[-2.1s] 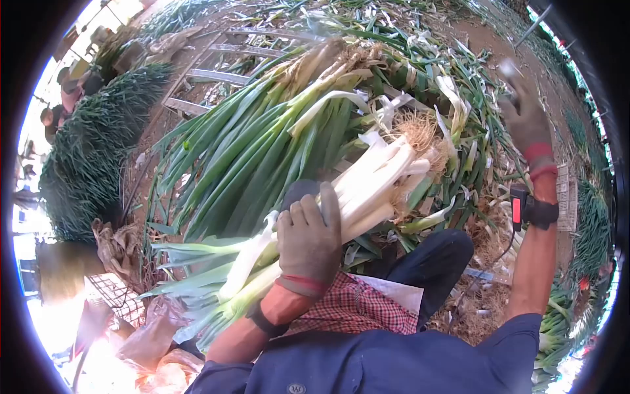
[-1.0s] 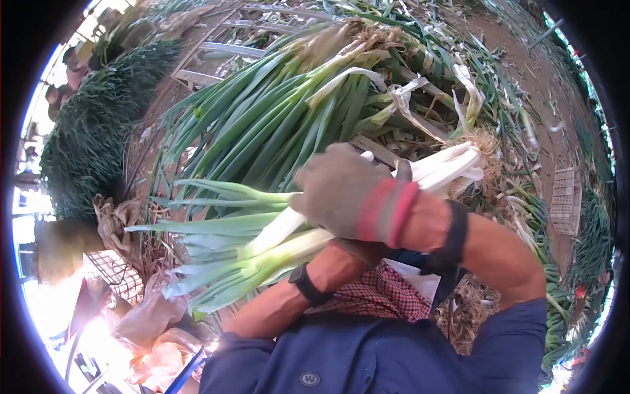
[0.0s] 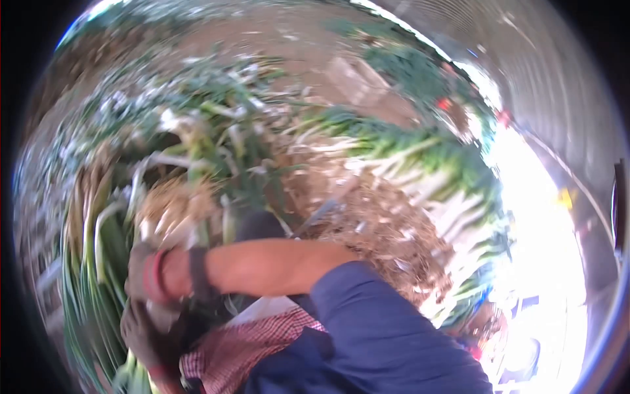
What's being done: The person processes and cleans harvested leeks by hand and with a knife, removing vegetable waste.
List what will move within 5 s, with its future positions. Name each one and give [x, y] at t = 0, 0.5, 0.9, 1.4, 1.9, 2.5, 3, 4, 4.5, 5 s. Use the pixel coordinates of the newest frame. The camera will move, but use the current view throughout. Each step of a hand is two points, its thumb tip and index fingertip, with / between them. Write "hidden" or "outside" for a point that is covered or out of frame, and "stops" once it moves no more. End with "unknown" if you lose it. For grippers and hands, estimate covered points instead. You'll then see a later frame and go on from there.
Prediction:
bundle of peeled leeks: [157, 300] [176, 290] [277, 231] [518, 282] [469, 291] hidden hidden hidden hidden hidden
broad leek leaf scrap: hidden hidden hidden hidden hidden hidden [194, 217] [169, 192] [167, 108] hidden
left hand: [176, 314]/[136, 297] [241, 302]/[227, 296] [337, 255]/[329, 232] [484, 306]/[491, 286] [386, 258]/[381, 251] [163, 259]/[163, 244] [125, 378]/[117, 369] [162, 248]/[162, 242] [71, 207]/[73, 205] [90, 250]/[86, 254]
right hand: [157, 289]/[149, 285] [184, 305]/[167, 292] [265, 247]/[268, 194] [497, 293]/[497, 293] [453, 297]/[451, 303] [439, 252]/[440, 240] [218, 230]/[235, 210] [172, 238]/[174, 239] [183, 20]/[178, 21] [168, 244]/[171, 240]

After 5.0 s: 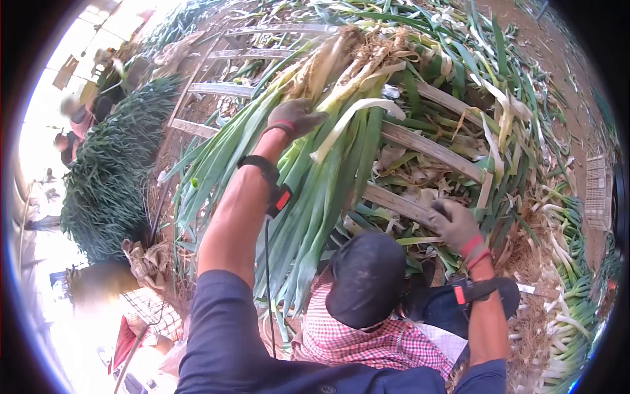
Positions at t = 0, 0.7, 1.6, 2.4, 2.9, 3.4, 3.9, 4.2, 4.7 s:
knife-like peeling tool with hose: hidden hidden hidden [468, 295] [452, 287] [547, 243] [387, 241] [376, 205] [430, 164]
single leek: [330, 108] [344, 137] [376, 139] [376, 139] [376, 139] [421, 153] [399, 153] stops
left hand: [325, 116]/[311, 111] [360, 146]/[344, 138] [354, 156]/[346, 129] [371, 156]/[359, 150] [364, 170]/[351, 163] [473, 136]/[452, 134] [383, 181]/[391, 187] [385, 185]/[384, 182] [449, 112]/[443, 129]
right hand: [435, 213]/[436, 207] [367, 159]/[363, 152] [399, 177]/[405, 176] [463, 312]/[466, 312] [440, 299]/[445, 299] [534, 283]/[528, 277] [395, 308]/[408, 290] [321, 372]/[336, 366] [323, 366]/[329, 365]

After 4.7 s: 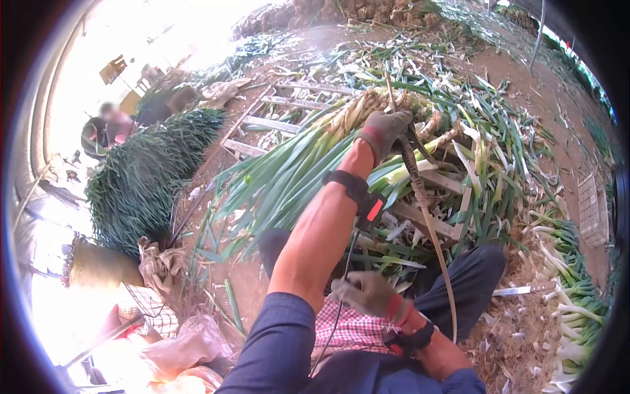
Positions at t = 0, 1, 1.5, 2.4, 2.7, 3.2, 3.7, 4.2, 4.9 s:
knife-like peeling tool with hose: [404, 143] [442, 147] [423, 216] [415, 199] [428, 179] [439, 174] [437, 176] [439, 167] [450, 191]
single leek: [399, 172] [399, 172] [399, 172] [399, 172] [407, 166] [413, 176] [410, 182] [413, 182] [447, 230]
left hand: [407, 113]/[408, 125] [444, 123]/[445, 131] [429, 204]/[430, 215] [399, 183]/[397, 180] [405, 170]/[402, 161] [414, 181]/[402, 180] [411, 189]/[405, 194] [411, 189]/[409, 193] [436, 247]/[432, 242]
right hand: [337, 285]/[340, 297] [365, 287]/[374, 293] [416, 244]/[443, 217] [412, 215]/[428, 199] [421, 191]/[439, 186] [432, 186]/[448, 178] [435, 189]/[451, 175] [434, 181]/[450, 167] [443, 208]/[461, 193]

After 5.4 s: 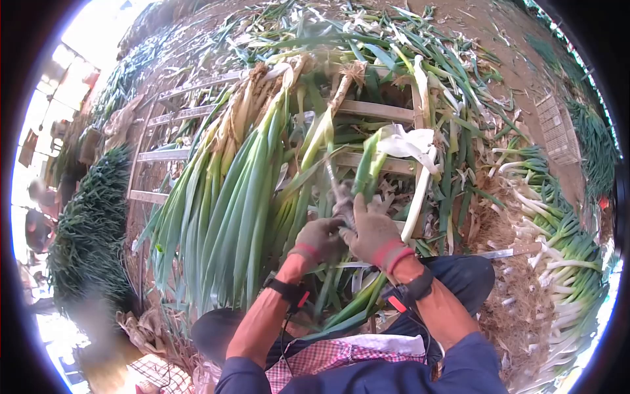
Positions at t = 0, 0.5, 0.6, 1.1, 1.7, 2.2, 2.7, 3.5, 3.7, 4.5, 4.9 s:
knife-like peeling tool with hose: [343, 200] [347, 134] [345, 128] [345, 139] [353, 190] [337, 199] [314, 179] [349, 221] [378, 193] [295, 211] [289, 143]
single leek: [307, 163] [305, 160] [305, 160] [315, 189] [383, 218] stops
single leek: hidden hidden hidden hidden [265, 135] [275, 153] [281, 189] [326, 208] [366, 235] [318, 196] [318, 196]
left hand: [340, 231]/[336, 224] [310, 182]/[297, 170] [312, 182]/[299, 172] [325, 202]/[316, 187] [287, 187]/[281, 177] [284, 158]/[269, 155] [297, 196]/[279, 194] [344, 219]/[328, 215] [366, 244]/[356, 227] [271, 195]/[259, 188] [274, 185]/[260, 181]
right hand: [345, 230]/[364, 192] [343, 157]/[363, 135] [346, 148]/[362, 127] [343, 160]/[362, 130] [353, 221]/[371, 180] [339, 239]/[356, 195] [318, 211]/[336, 175] [355, 256]/[366, 213] [376, 227]/[397, 192] [305, 239]/[315, 200] [292, 162]/[307, 135]

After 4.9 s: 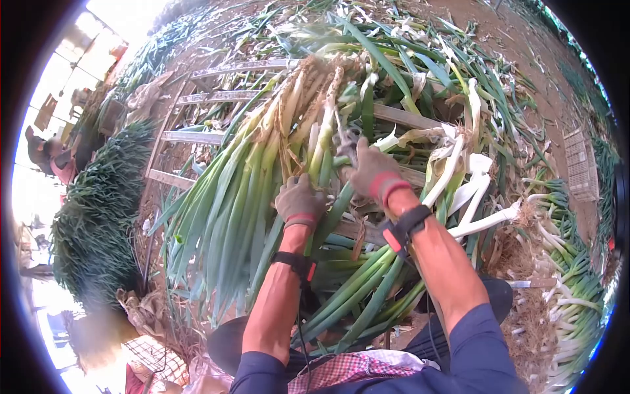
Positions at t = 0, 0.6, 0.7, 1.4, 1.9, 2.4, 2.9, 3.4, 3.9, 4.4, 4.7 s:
knife-like peeling tool with hose: [346, 148] [350, 190] [350, 161] [386, 242] [414, 203] [363, 233] [334, 234] [340, 236] [313, 249] [330, 168] [314, 257]
single leek: [313, 177] [324, 206] [324, 205] [346, 229] [436, 270] [425, 252] stops
single leek: hidden hidden hidden hidden hidden [262, 168] [264, 170] [273, 187] [283, 193] [285, 194] [282, 198]
left hand: [321, 190]/[306, 182] [337, 204]/[315, 208] [338, 206]/[315, 209] [353, 225]/[339, 219] [430, 286]/[422, 267] [255, 173]/[237, 163] [261, 166]/[244, 156] [276, 201]/[256, 189] [285, 206]/[277, 199] [279, 206]/[277, 189] [276, 200]/[273, 191]
right hand: [348, 169]/[365, 143] [356, 222]/[371, 182] [354, 192]/[370, 156] [393, 276]/[408, 232] [415, 237]/[434, 200] [372, 275]/[387, 225] [345, 277]/[343, 222] [348, 279]/[353, 227] [325, 285]/[325, 234] [330, 194]/[337, 149] [327, 293]/[325, 244]

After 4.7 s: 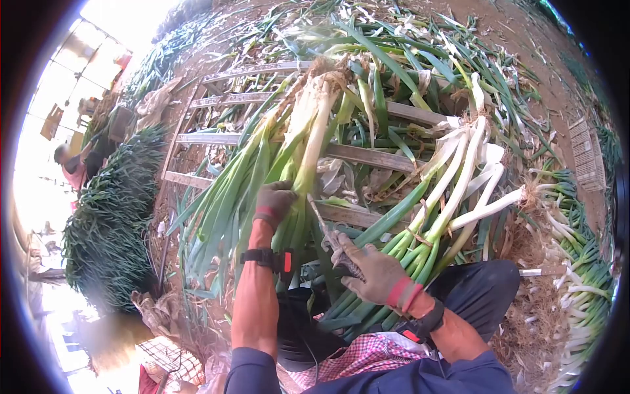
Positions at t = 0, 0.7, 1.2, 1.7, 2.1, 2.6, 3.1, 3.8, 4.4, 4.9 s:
knife-like peeling tool with hose: [335, 244] [341, 146] [351, 183] [393, 209] [422, 190] [383, 191] [389, 202] [369, 201] [334, 161] [333, 183]
single leek: [301, 192] [305, 191] [307, 186] [333, 179] [393, 214] [383, 211] stops
green leek leaf with pale tip: hidden hidden hidden hidden hidden [284, 177] [293, 144] [348, 34] stops
single leek: hidden hidden hidden hidden hidden [308, 149] [308, 149] [298, 171] [299, 182] [301, 184]
left hand: [295, 194]/[291, 186] [286, 185]/[290, 183] [315, 194]/[299, 191] [342, 191]/[327, 183] [378, 218]/[373, 212] [301, 166]/[275, 151] [266, 83]/[266, 81] [302, 186]/[287, 176] [311, 191]/[292, 184] [316, 194]/[306, 179]
right hand: [348, 278]/[345, 231] [345, 165]/[349, 128] [351, 208]/[359, 163] [387, 251]/[398, 194] [414, 220]/[432, 174] [382, 230]/[392, 179] [391, 241]/[401, 191] [369, 233]/[377, 182] [339, 187]/[342, 146] [341, 218]/[340, 174]

